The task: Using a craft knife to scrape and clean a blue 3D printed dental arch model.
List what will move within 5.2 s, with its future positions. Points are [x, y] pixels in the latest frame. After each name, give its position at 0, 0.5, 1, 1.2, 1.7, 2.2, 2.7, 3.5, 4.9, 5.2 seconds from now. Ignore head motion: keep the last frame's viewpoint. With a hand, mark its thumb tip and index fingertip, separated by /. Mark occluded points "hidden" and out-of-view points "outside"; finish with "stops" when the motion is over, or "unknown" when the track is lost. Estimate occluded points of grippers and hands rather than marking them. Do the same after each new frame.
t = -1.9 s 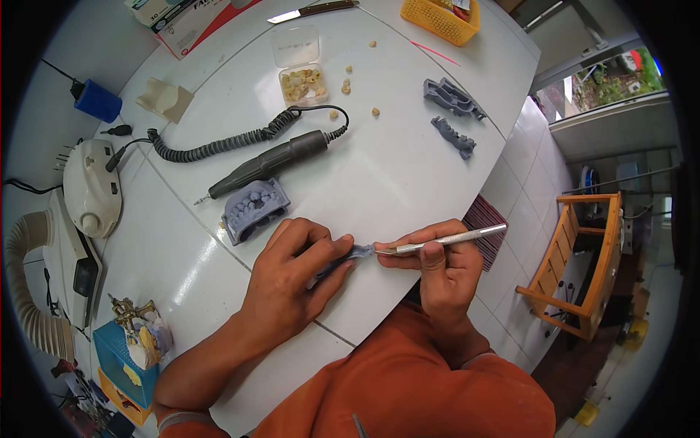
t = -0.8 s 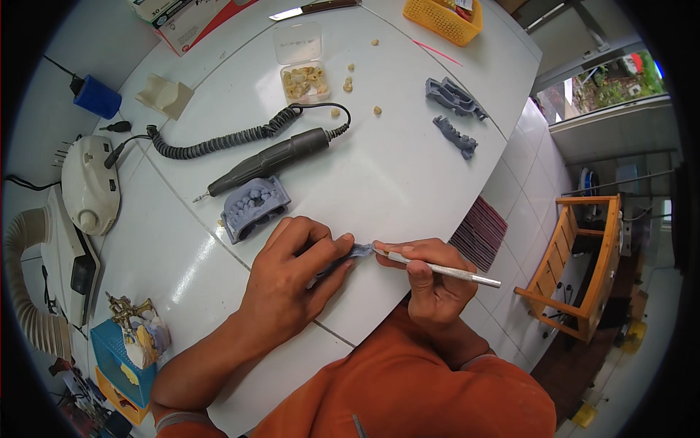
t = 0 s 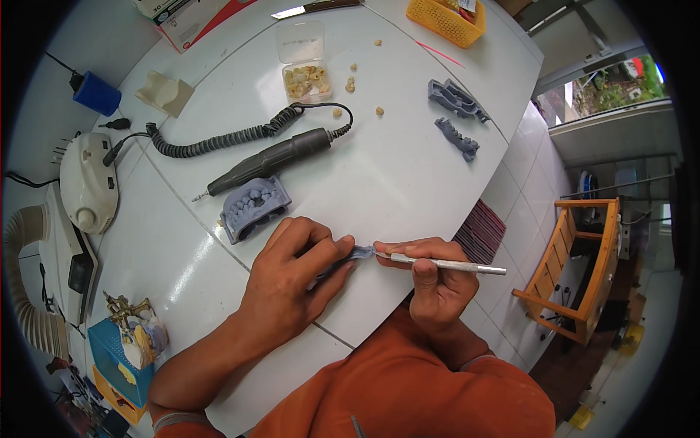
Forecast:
silver craft knife: [442, 264] [437, 274] [445, 264] [444, 265] [443, 266] [442, 267] [447, 258] [444, 286] [438, 298] [436, 298]
right hand: [417, 261]/[408, 249] [408, 267]/[403, 254] [427, 265]/[416, 250] [423, 268]/[413, 251] [420, 270]/[411, 250] [418, 271]/[410, 252] [422, 266]/[408, 251] [418, 289]/[407, 274] [413, 290]/[410, 284] [400, 296]/[403, 286]

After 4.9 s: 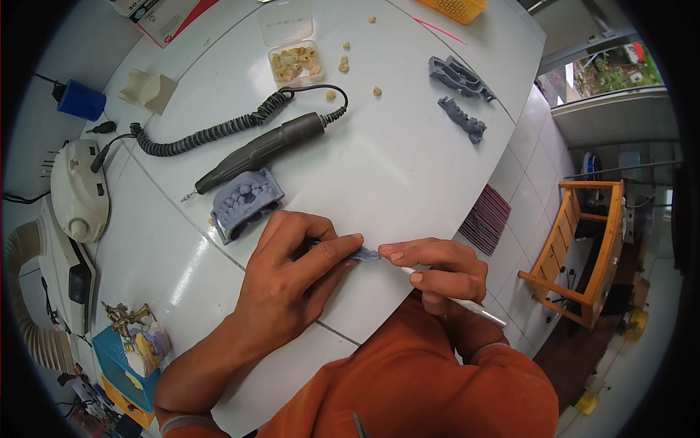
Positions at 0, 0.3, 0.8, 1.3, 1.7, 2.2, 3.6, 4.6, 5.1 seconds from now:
silver craft knife: [446, 293] [444, 293] [443, 298] [445, 295] [448, 286] [449, 279] [452, 274] [454, 270] [453, 266]
right hand: [420, 286]/[417, 279] [407, 291]/[409, 280] [414, 297]/[409, 278] [416, 299]/[408, 277] [422, 295]/[411, 273] [422, 287]/[408, 268] [424, 282]/[410, 264] [425, 278]/[412, 261] [433, 272]/[417, 255]

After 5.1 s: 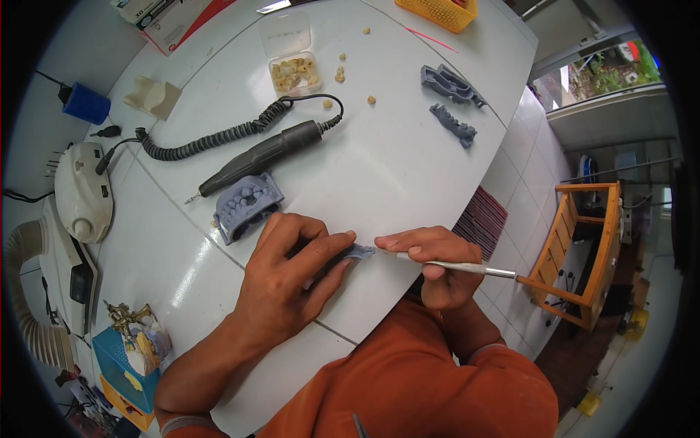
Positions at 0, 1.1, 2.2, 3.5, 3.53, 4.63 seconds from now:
silver craft knife: [446, 264] [449, 251] [438, 255] [433, 249] [433, 248] [407, 211]
narrow blue dental arch model: [349, 254] [348, 241] [349, 240] [343, 233] stops
left hand: [333, 266]/[348, 238] [335, 262]/[330, 236] [351, 268]/[333, 229] [346, 264]/[334, 224] [347, 263]/[333, 223] [343, 259]/[327, 217]
right hand: [427, 270]/[411, 255] [432, 256]/[421, 234] [410, 256]/[407, 232] [411, 243]/[406, 220] [411, 241]/[407, 218] [365, 218]/[369, 196]

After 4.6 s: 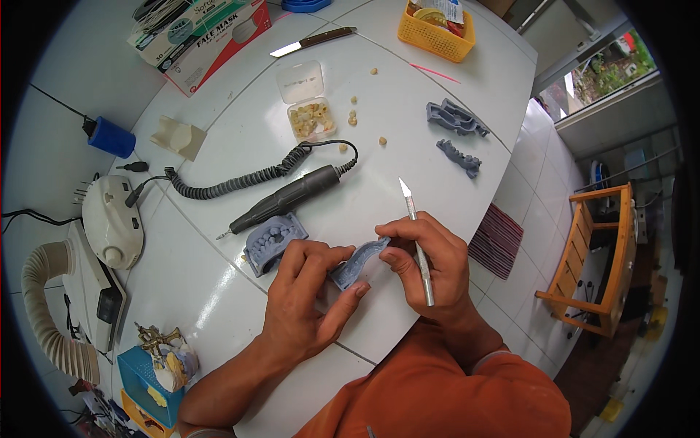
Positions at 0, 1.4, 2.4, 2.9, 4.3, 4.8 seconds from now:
silver craft knife: [418, 242] [438, 272] [430, 281] stops
right hand: [380, 250]/[383, 230] [409, 285]/[397, 254] [398, 286]/[408, 275] stops

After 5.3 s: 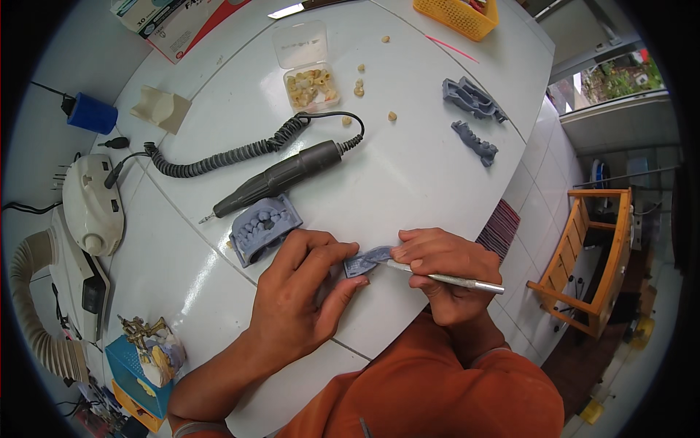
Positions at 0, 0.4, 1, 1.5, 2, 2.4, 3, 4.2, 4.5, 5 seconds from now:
silver craft knife: [440, 276] [447, 275] [462, 255] [459, 260] [437, 295] [438, 290] [433, 291] stops
narrow blue dental arch model: [367, 260] [368, 259] [368, 255] [360, 245] [356, 245] [359, 248] [361, 248] [354, 245] stops
left hand: [356, 281]/[351, 248] [354, 280]/[351, 249] [353, 279]/[352, 244] [350, 277]/[348, 242] [363, 282]/[355, 221] [359, 286]/[355, 227] [356, 286]/[360, 231] [362, 282]/[347, 241] stops
right hand: [400, 278]/[412, 267] [407, 278]/[420, 264] [437, 261]/[444, 242] [434, 258]/[432, 246] [399, 286]/[400, 275] [399, 285]/[396, 275] [391, 285]/[391, 277] [393, 280]/[394, 269] [391, 280]/[389, 268] [390, 280]/[387, 271]

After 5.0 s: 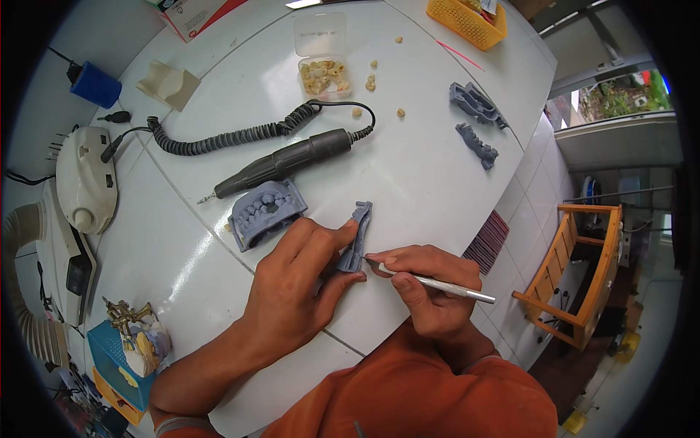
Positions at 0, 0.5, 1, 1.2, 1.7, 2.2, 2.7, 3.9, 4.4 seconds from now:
silver craft knife: [430, 281] [428, 279] [473, 258] [485, 237] [443, 230] [402, 250] [399, 246] stops
narrow blue dental arch model: [354, 238] [356, 234] [345, 229] [343, 227] [333, 225] [323, 230] stops
left hand: [357, 276]/[352, 228] [353, 274]/[352, 227] [350, 270]/[353, 215] [349, 269]/[356, 223] [338, 267]/[342, 245] [336, 272]/[320, 263] [331, 274]/[319, 269] stops
right hand: [389, 274]/[386, 264] [389, 273]/[387, 263] [449, 254]/[445, 244] [470, 239]/[471, 199] [443, 245]/[444, 236] [402, 258]/[392, 247] [399, 255]/[388, 241] [403, 261]/[384, 243] [406, 256]/[386, 238]

